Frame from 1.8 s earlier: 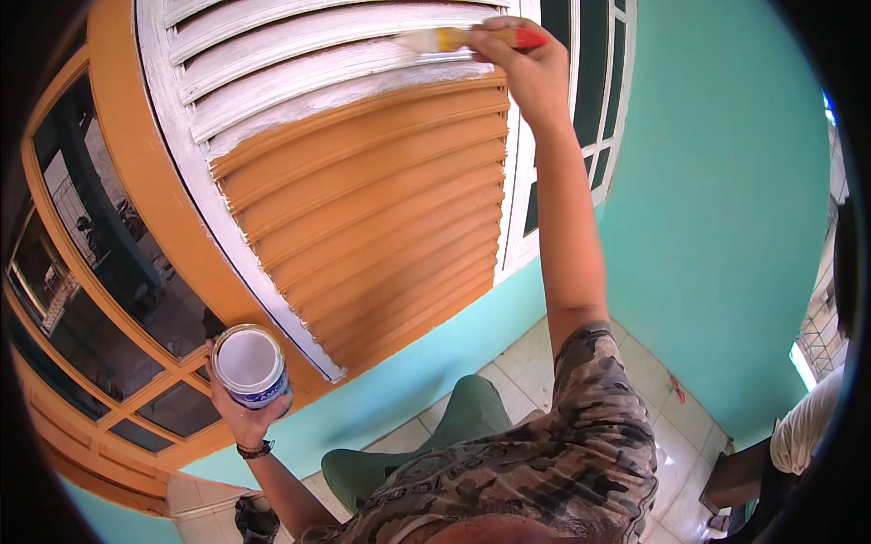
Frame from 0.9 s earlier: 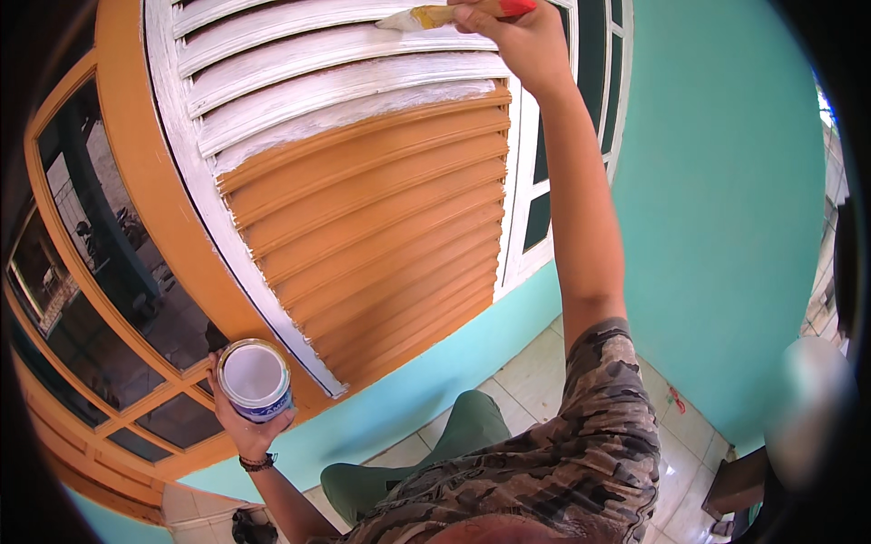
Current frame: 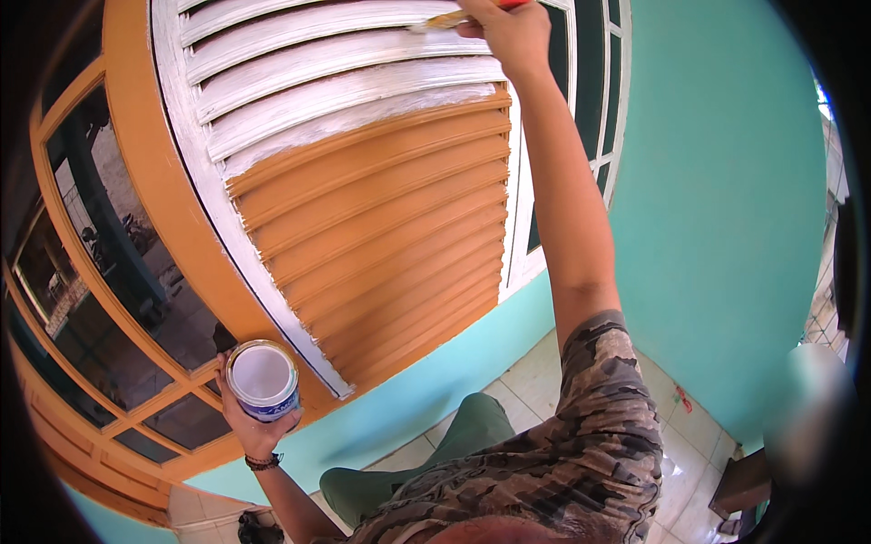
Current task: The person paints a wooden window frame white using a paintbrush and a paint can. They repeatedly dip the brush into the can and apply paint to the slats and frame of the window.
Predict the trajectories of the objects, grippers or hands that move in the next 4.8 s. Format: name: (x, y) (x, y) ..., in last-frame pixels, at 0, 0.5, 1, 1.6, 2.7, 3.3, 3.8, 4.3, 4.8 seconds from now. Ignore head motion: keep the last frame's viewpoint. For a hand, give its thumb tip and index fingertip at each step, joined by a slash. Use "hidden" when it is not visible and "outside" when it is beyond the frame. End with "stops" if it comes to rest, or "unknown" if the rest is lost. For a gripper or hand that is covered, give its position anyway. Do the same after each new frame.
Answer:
paintbrush with red-tipped wooden handle: (467, 15) (513, 92) (549, 174) (524, 99) (535, 93) (543, 97) (550, 97) (544, 87) (542, 85)
open blue can of white paint: (264, 381) (259, 385) (311, 423) (358, 417) (366, 421) (370, 422) (387, 413) (389, 417) (397, 419)
left hand: (297, 413)/(227, 356) (292, 418)/(222, 366) (354, 450)/(289, 406) (397, 442)/(339, 398) (403, 445)/(348, 403) (409, 448)/(349, 405) (425, 439)/(365, 397) (429, 444)/(368, 402) (440, 445)/(372, 407)
right hand: (472, 1)/(485, 14) (452, 7)/(468, 20) (579, 172)/(578, 172) (535, 91)/(544, 97) (532, 82)/(544, 97) (549, 85)/(563, 98) (552, 82)/(565, 93) stops

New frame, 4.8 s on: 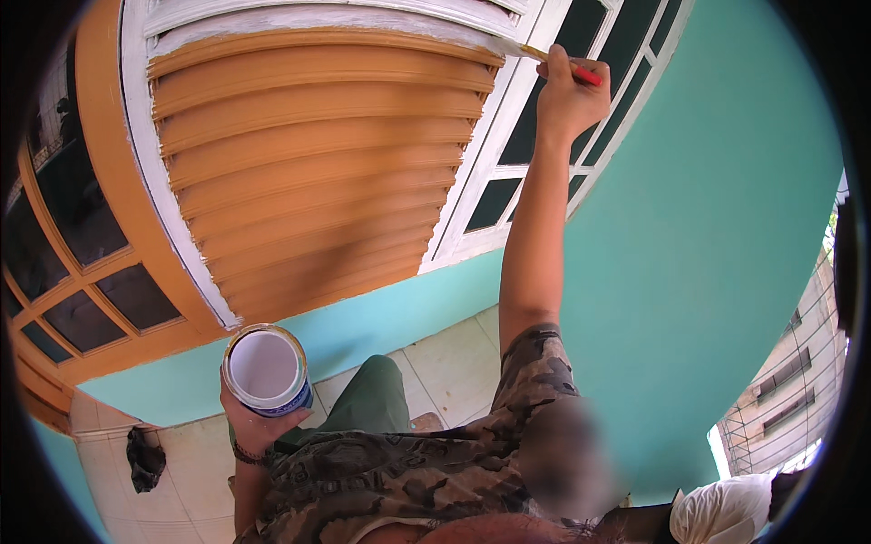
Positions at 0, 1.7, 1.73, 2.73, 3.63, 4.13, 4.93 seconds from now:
paintbrush with red-tipped wooden handle: (543, 57) (219, 386) (220, 385) (199, 355) (212, 368) (224, 337) (253, 329)
open blue can of white paint: (267, 371) (217, 382) (218, 382) (204, 372) (204, 371) (205, 368) (213, 363)
left hand: (305, 413)/(246, 351) (238, 397)/(183, 351) (238, 396)/(183, 351) (223, 385)/(168, 351) (224, 387)/(169, 351) stops
right hand: (554, 51)/(564, 69) (231, 375)/(209, 382) (231, 373)/(208, 379) (194, 360)/(193, 346) (214, 368)/(208, 367) (228, 334)/(223, 322) (250, 318)/(258, 309)

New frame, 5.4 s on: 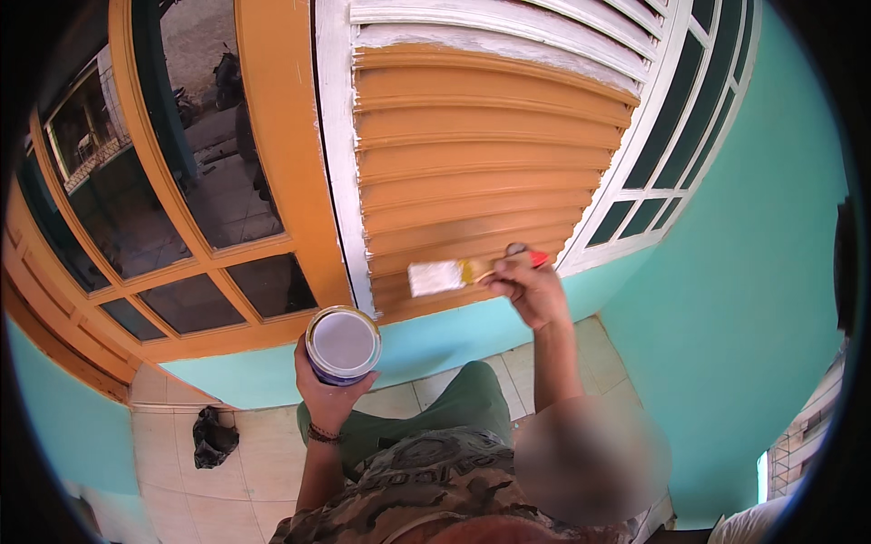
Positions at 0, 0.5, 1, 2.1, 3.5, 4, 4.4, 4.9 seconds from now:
paintbrush with red-tipped wooden handle: (482, 271) (451, 23) (463, 26) (373, 30) (658, 85) (644, 91) (645, 95) (667, 111)
open blue can of white paint: (343, 347) (354, 369) (344, 371) (335, 377) (364, 367) (367, 363) (363, 365) (372, 362)
left hand: (374, 374)/(311, 331) (385, 398)/(324, 352) (376, 401)/(317, 355) (368, 406)/(312, 361) (399, 400)/(343, 347) (401, 398)/(344, 344) (398, 399)/(337, 345) (407, 396)/(349, 341)
right hand: (500, 260)/(501, 252) (477, 0)/(478, 16) outside/(498, 8) (354, 54)/(367, 31) (651, 83)/(659, 80) (652, 76)/(655, 78) (663, 84)/(665, 83) (675, 99)/(678, 100)

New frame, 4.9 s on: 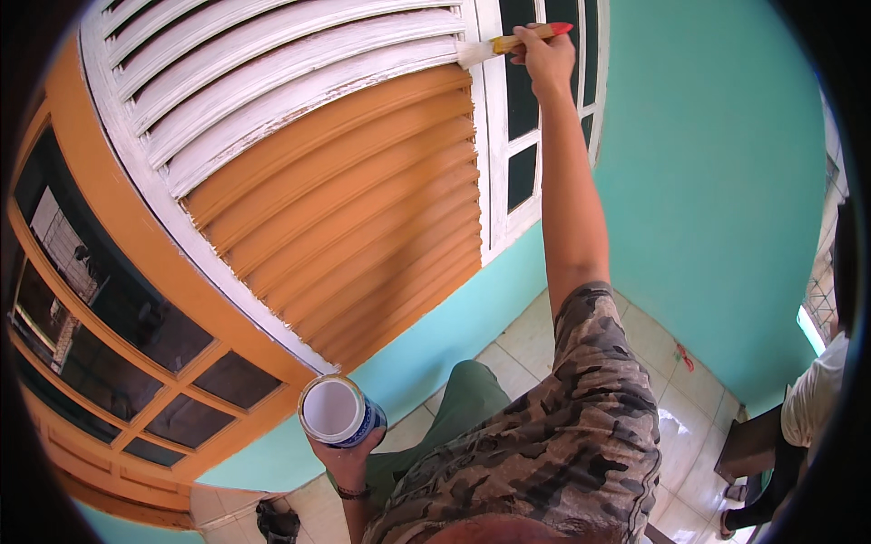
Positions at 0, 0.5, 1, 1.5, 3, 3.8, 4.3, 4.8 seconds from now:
paintbrush with red-tipped wooden handle: (513, 44) (520, 32) (490, 43) (482, 44) (286, 59) (276, 115) (174, 257) (252, 176)
open blue can of white paint: (339, 412) (340, 416) (341, 416) (343, 416) (335, 437) (335, 437) (325, 447) (322, 450)
left hand: (381, 430)/(314, 401) (380, 433)/(315, 403) (382, 434)/(318, 402) (384, 434)/(319, 402) (376, 454)/(316, 429) (379, 454)/(317, 426) (369, 462)/(307, 438) (364, 466)/(305, 442)
right hand: (514, 27)/(521, 26) (511, 23)/(519, 20) (487, 32)/(493, 27) (474, 39)/(484, 35) (260, 68)/(271, 52) (271, 101)/(290, 81) (186, 273)/(169, 273) (257, 181)/(271, 162)

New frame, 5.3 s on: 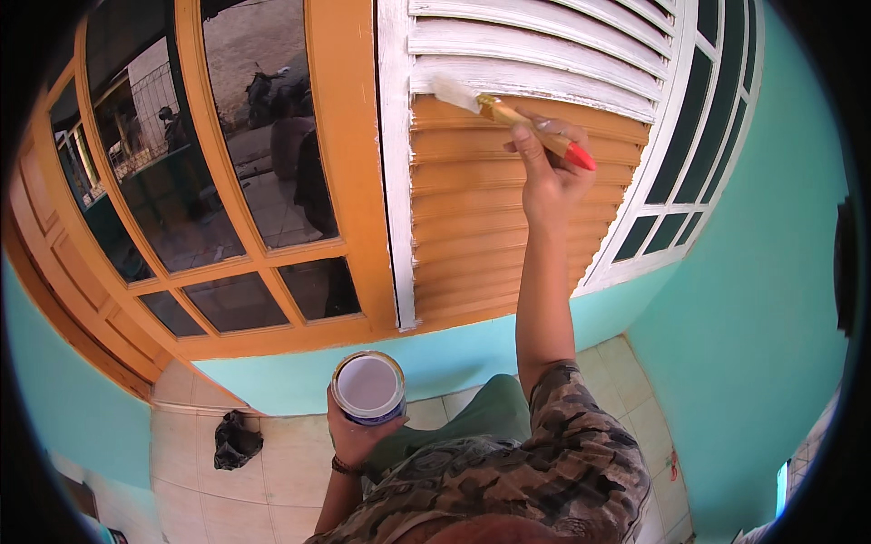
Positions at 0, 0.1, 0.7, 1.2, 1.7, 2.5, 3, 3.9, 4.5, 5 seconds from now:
paintbrush with red-tipped wooden handle: (509, 117) (481, 119) (480, 103) (491, 59) (516, 60) (509, 66) (488, 83) (520, 107) (518, 137) (558, 113)
open blue can of white paint: (369, 389) (369, 387) (376, 383) (380, 384) (382, 384) (387, 391) (379, 396) (390, 387) (393, 385) (398, 379)
left hand: (405, 419)/(351, 372) (406, 417)/(352, 371) (410, 415)/(354, 369) (416, 415)/(359, 366) (417, 418)/(362, 368) (421, 426)/(366, 374) (415, 431)/(361, 379) (422, 423)/(372, 373) (425, 419)/(375, 368) (429, 416)/(381, 362)
right hand: (509, 127)/(528, 120) (495, 130)/(512, 122) (480, 115)/(496, 102) (475, 61)/(484, 50) (508, 54)/(518, 43) (509, 57)/(519, 45) (509, 79)/(520, 73) (537, 99)/(560, 101) (522, 130)/(559, 141) (562, 107)/(587, 124)

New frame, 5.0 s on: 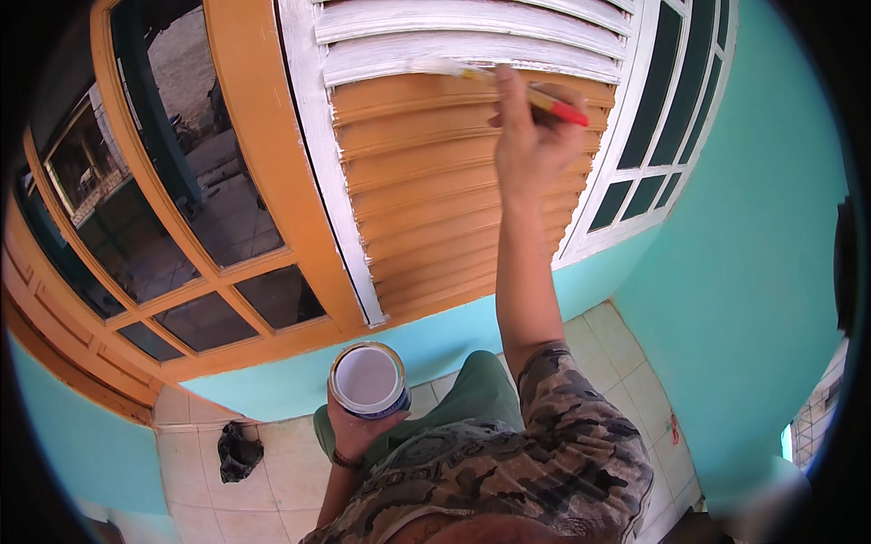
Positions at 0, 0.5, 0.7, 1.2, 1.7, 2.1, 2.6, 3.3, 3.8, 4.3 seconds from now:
paintbrush with red-tipped wooden handle: (498, 84) (504, 92) (526, 71) (491, 89) (551, 84) (549, 82) (504, 58) (540, 60) (573, 73) (549, 80)
right hand: (502, 77)/(535, 93) (494, 74)/(529, 92) (508, 59)/(545, 76) (498, 83)/(534, 97) (530, 67)/(562, 82) (531, 57)/(563, 80) (513, 46)/(535, 55) (548, 45)/(571, 57) (568, 52)/(597, 69) (549, 75)/(575, 89)

